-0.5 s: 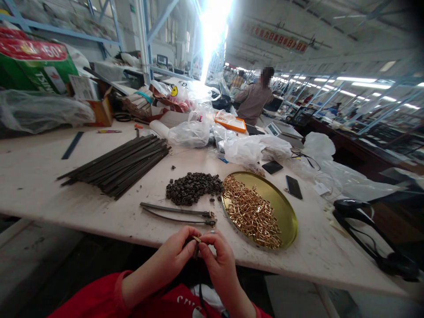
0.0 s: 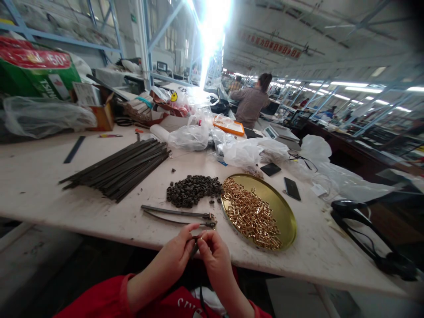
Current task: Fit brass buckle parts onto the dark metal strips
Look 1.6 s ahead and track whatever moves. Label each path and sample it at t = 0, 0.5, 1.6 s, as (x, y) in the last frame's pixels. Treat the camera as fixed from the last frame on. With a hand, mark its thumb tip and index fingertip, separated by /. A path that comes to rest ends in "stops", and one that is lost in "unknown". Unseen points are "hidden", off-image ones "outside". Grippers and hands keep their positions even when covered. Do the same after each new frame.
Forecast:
dark strip: (195, 246) (201, 237) (197, 213)
brass buckle: (199, 238) (205, 233) (200, 212)
left hand: (194, 241)/(200, 227) (198, 241)/(204, 225) (201, 212)/(201, 218)
right hand: (200, 239)/(200, 245) (209, 231)/(207, 238) (213, 200)/(210, 203)

